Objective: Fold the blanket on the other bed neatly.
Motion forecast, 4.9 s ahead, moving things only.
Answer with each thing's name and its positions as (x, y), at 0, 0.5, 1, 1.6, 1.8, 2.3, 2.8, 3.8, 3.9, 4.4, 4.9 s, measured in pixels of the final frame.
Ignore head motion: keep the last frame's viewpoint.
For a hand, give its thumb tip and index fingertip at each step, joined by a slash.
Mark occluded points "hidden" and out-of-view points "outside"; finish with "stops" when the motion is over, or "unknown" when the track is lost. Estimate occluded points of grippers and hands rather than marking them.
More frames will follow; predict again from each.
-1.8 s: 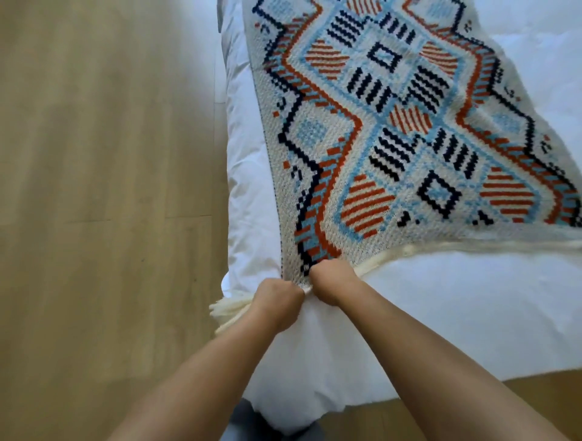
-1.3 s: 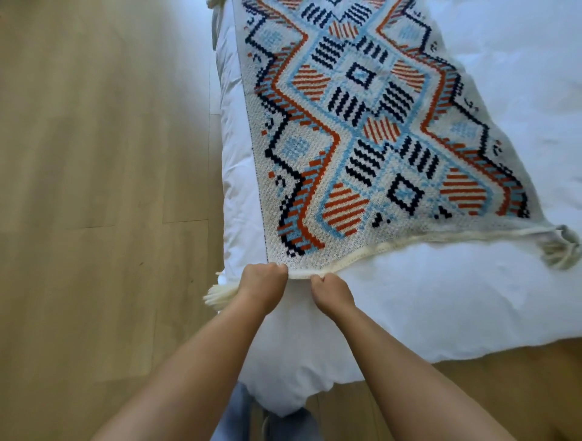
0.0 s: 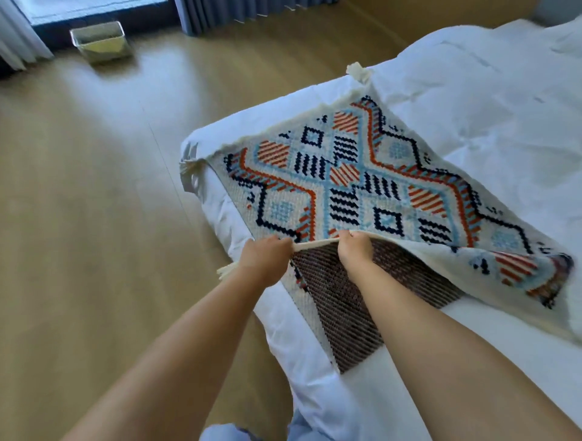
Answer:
patterned knit blanket with tassels: (373, 223) (316, 163) (299, 149) (293, 145) (301, 144) (328, 163) (345, 164) (347, 139) (345, 139) (355, 143) (366, 168)
left hand: (279, 247)/(282, 252) (205, 161)/(211, 168) (203, 160)/(207, 166) (196, 156)/(200, 160) (222, 147)/(227, 145) (324, 156)/(337, 147) (364, 162)/(378, 149) (349, 110)/(351, 111) (349, 108)/(352, 109) (345, 106)/(353, 88) (395, 120)/(413, 118)
right hand: (344, 229)/(342, 244) (260, 152)/(258, 160) (236, 141)/(234, 144) (225, 143)/(221, 151) (244, 144)/(240, 148) (339, 164)/(337, 170) (397, 170)/(404, 184) (354, 93)/(357, 88) (351, 94)/(354, 88) (389, 108)/(392, 111) (427, 164)/(442, 166)

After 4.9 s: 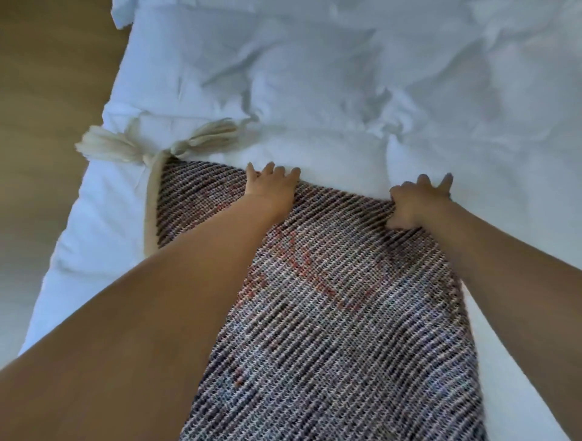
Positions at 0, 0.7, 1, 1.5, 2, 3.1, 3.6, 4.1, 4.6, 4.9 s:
patterned knit blanket with tassels: (327, 314) (333, 314) (328, 319) (330, 366) (308, 439) outside outside outside outside outside
left hand: (278, 195)/(294, 163) (294, 200)/(306, 160) (307, 236)/(297, 203) (248, 331)/(220, 297) outside outside outside outside outside outside
right hand: (388, 223)/(398, 201) (416, 206)/(458, 191) (452, 190)/(464, 194) (288, 331)/(301, 286) outside/(182, 398) outside outside outside outside outside

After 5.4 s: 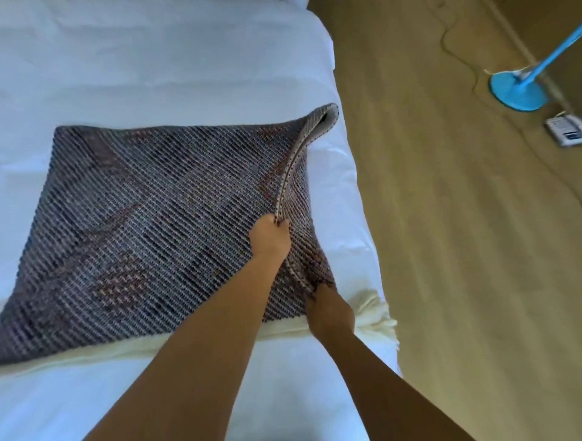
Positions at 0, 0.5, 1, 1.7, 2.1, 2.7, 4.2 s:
patterned knit blanket with tassels: (177, 236) (147, 237) (116, 239) (109, 237) (119, 228) (130, 222) (98, 231)
left hand: (284, 217)/(282, 227) (172, 216)/(171, 225) (29, 255)/(39, 262) (50, 227)/(49, 241) (90, 171)/(85, 180) (66, 159)/(73, 163) (22, 136)/(19, 135)
right hand: (306, 286)/(315, 294) (135, 274)/(155, 282) (6, 328)/(28, 322) (22, 281)/(34, 283) (79, 200)/(83, 202) (119, 154)/(134, 147) (162, 134)/(167, 128)

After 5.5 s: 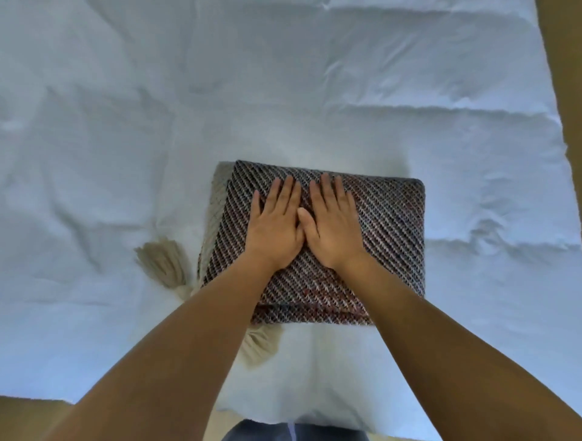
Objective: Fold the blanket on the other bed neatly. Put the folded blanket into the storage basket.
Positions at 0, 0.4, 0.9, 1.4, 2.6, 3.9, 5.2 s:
patterned knit blanket with tassels: (318, 246) (315, 245) (315, 246) (315, 246) hidden hidden outside
left hand: (303, 212)/(293, 177) (281, 208)/(251, 178) (269, 274)/(245, 244) (262, 235)/(215, 232) unknown
right hand: (301, 207)/(314, 178) (372, 218)/(393, 193) (322, 277)/(335, 244) (377, 251)/(407, 241) unknown

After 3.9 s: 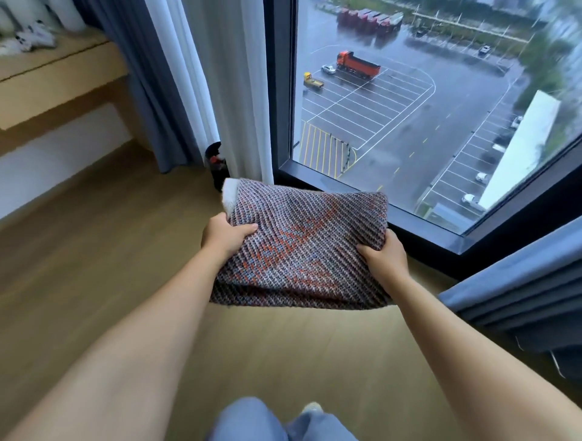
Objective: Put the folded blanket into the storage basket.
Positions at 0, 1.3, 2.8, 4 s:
patterned knit blanket with tassels: (305, 246) (333, 228) (324, 237) (323, 235)
left hand: (257, 223)/(243, 220) (319, 216)/(316, 214) (314, 244)/(321, 223) (311, 243)/(309, 226)
right hand: (357, 243)/(368, 230) (350, 237)/(354, 235) (328, 252)/(339, 232) (328, 255)/(337, 241)

